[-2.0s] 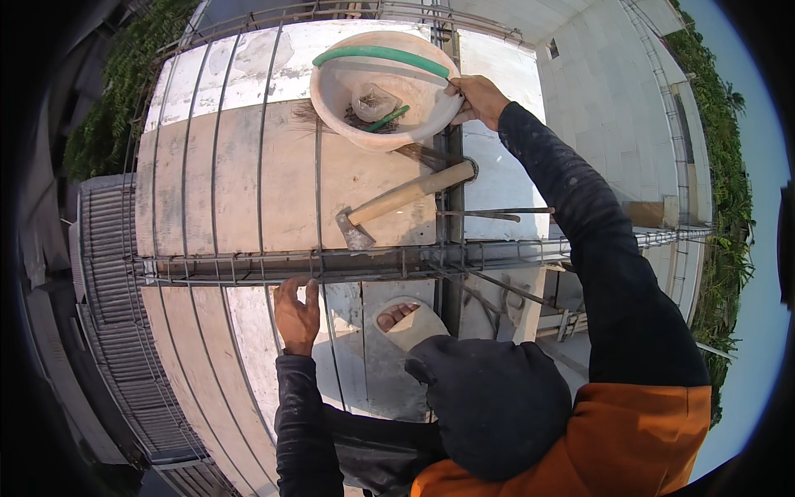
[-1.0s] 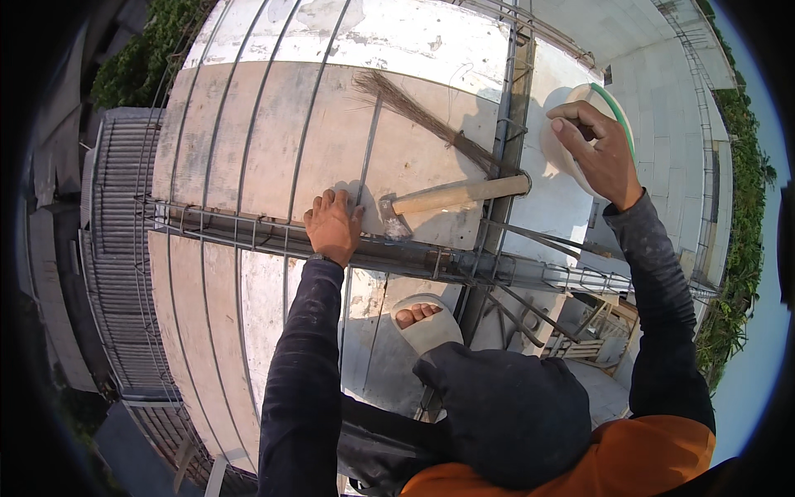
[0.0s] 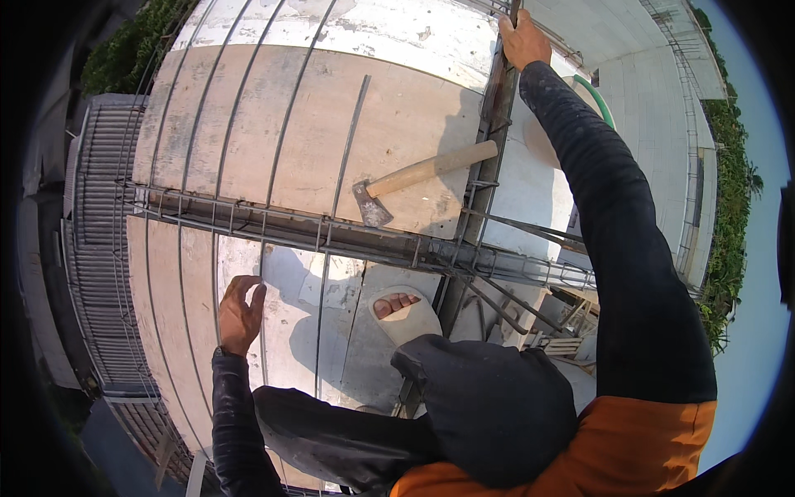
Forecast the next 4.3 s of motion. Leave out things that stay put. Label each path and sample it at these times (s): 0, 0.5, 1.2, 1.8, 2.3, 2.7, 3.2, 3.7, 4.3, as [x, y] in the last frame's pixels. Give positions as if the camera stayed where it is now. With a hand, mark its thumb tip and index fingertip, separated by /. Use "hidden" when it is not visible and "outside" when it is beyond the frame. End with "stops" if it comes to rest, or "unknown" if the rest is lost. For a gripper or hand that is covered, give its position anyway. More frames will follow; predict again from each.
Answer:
stick hand broom: [512, 25] [502, 145] [315, 307] stops
long steel rebar rod: [322, 298] [322, 298] [322, 317] [330, 308] [327, 309] [327, 300] [331, 289] [334, 288] [328, 293]
left hand: [260, 291]/[256, 283] [301, 417]/[301, 420] [315, 398]/[318, 406] [311, 393]/[317, 405] [310, 401]/[317, 411] [309, 387]/[314, 397] [318, 392]/[321, 403] stops
right hand: [500, 22]/[515, 18] [502, 113]/[524, 104] [435, 176]/[424, 152] [356, 134]/[378, 142] [363, 117]/[394, 128] [387, 60]/[408, 75] [373, 73]/[390, 73] [375, 62]/[391, 36] [367, 34]/[389, 15]

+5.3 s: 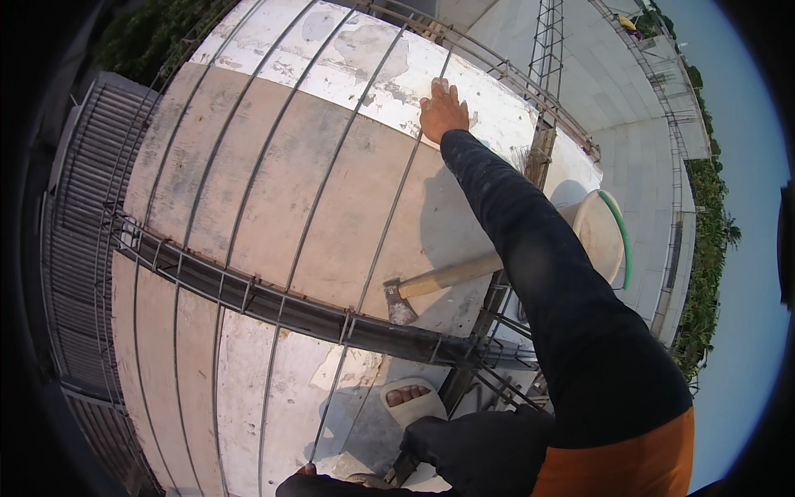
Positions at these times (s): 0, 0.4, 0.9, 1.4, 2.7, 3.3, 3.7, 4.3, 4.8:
long steel rebar rod: [337, 375] [338, 377] [338, 379] [341, 377] [336, 376] [340, 371] [320, 417] [313, 446] [310, 445]
left hand: [309, 456]/[312, 467] [310, 461]/[314, 471] [315, 454]/[314, 463] [316, 450]/[317, 462] [317, 430]/[323, 437] [326, 421]/[324, 419] [303, 473]/[299, 475] [309, 469]/[309, 470] [306, 466]/[307, 466]
right hand: [422, 102]/[438, 81] [426, 97]/[437, 76] [425, 94]/[437, 72] [421, 105]/[433, 85] [408, 147]/[425, 120] [380, 128]/[377, 104] [308, 420]/[293, 415] [316, 435]/[318, 423] [315, 433]/[317, 422]

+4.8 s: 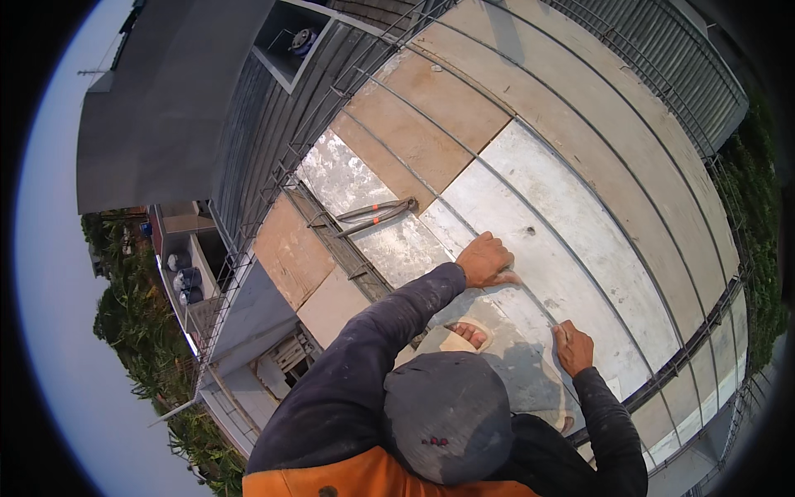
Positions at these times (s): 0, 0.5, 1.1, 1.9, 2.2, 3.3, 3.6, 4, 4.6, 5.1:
long steel rebar rod: [544, 311] [569, 349] [551, 305] [550, 318] [568, 344] [545, 305] [543, 296] [545, 297] [569, 337] [572, 335]
left hand: [516, 282]/[500, 267] [489, 260]/[481, 246] [508, 262]/[506, 251] [500, 269]/[496, 255] [490, 251]/[481, 241] [506, 261]/[494, 248] [514, 265]/[499, 252] [516, 266]/[503, 251] [500, 266]/[501, 256] [484, 242]/[486, 232]
right hand: [557, 328]/[562, 333] [531, 312]/[541, 312] [555, 324]/[564, 325] [548, 326]/[558, 325] [534, 312]/[542, 307] [547, 316]/[557, 313] [544, 307]/[552, 299] [546, 309]/[552, 299] [602, 362]/[611, 354] [586, 362]/[597, 357]

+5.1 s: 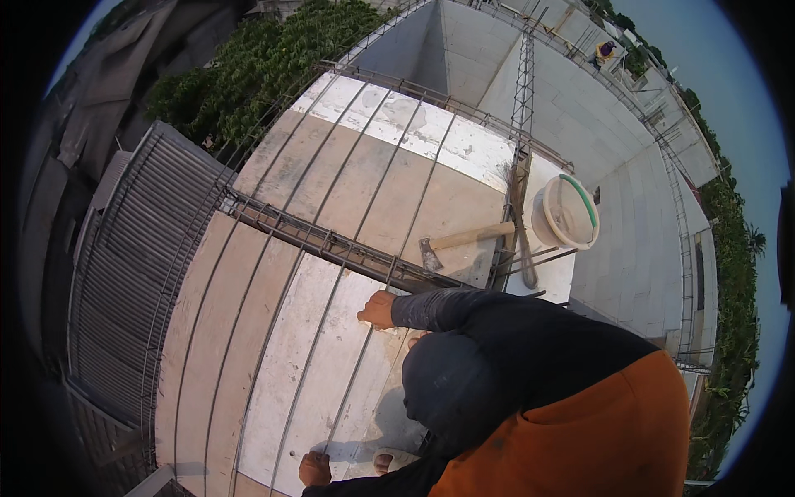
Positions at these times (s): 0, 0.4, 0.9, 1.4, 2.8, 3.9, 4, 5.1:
long steel rebar rod: [361, 354] [364, 345] [366, 347] [369, 341] [340, 399] [348, 391] [348, 390] [342, 393]
left hand: [327, 457]/[320, 457] [327, 442]/[324, 455] [329, 443]/[333, 456] [336, 441]/[338, 455] [337, 414]/[337, 421] [343, 413]/[343, 415] [342, 413]/[343, 417] [340, 424]/[333, 427]
right hand: [377, 329]/[368, 318] [374, 331]/[370, 324] [380, 327]/[379, 321] [381, 324]/[377, 321] [385, 309]/[379, 303] [390, 299]/[390, 295] [390, 299]/[390, 295] [383, 309]/[380, 305]

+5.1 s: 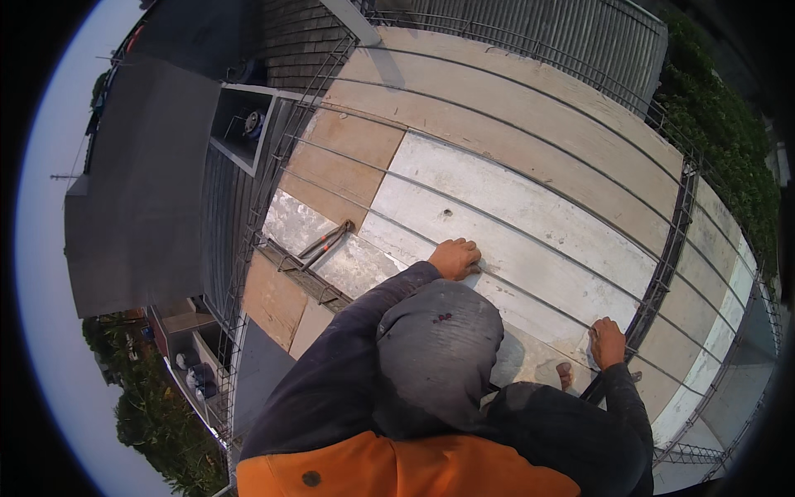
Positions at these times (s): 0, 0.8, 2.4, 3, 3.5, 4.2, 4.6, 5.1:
long steel rebar rod: [547, 303] [542, 298] [525, 301] stops
long steel rebar rod: [571, 260] [571, 260] [542, 243] [551, 245] [561, 252] [546, 259] stops
long steel rebar rod: [594, 214] [594, 214] [594, 214] [594, 214] [594, 214] [544, 192] [557, 200] [572, 207]
left hand: [475, 271]/[471, 261] [450, 253]/[446, 247] [464, 212]/[473, 207] [475, 215]/[483, 211] [477, 216]/[483, 211] [443, 148]/[447, 141] [452, 149]/[453, 146] [468, 157]/[471, 152]
right hand: [591, 333]/[595, 331] [572, 317]/[575, 311] [598, 282]/[603, 275] [612, 290]/[617, 280] [613, 291]/[618, 281] [578, 212]/[578, 205] [586, 216]/[587, 211] [600, 225]/[602, 220]

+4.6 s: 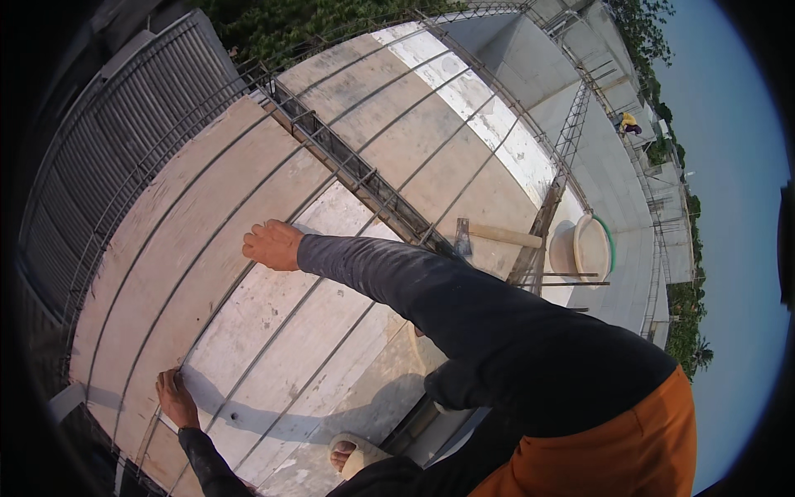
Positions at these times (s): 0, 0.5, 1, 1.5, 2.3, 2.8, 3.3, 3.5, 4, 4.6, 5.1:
long steel rebar rod: [244, 276] [251, 267] [233, 293] stops
long steel rebar rod: [217, 234] [217, 234] [206, 246] [199, 254] [188, 269] stops
long steel rebar rod: [178, 201] [178, 201] [178, 201] [178, 201] [153, 243] [161, 230] [175, 207] [178, 204] stops
left hand: [177, 378]/[175, 375] [186, 367]/[181, 361] [205, 356]/[179, 349] [220, 350]/[183, 344] [223, 367]/[180, 361] [222, 370]/[179, 364] [227, 354]/[186, 349] [226, 352]/[184, 346] unknown
right hand: [263, 255]/[258, 252] [274, 243]/[271, 238] [240, 217]/[233, 209] [233, 216]/[231, 212] [161, 235]/[155, 230] [167, 225]/[160, 220] [170, 212]/[170, 205] [172, 208]/[172, 202] [173, 206]/[173, 201] [169, 213]/[168, 207] [275, 253]/[253, 235]

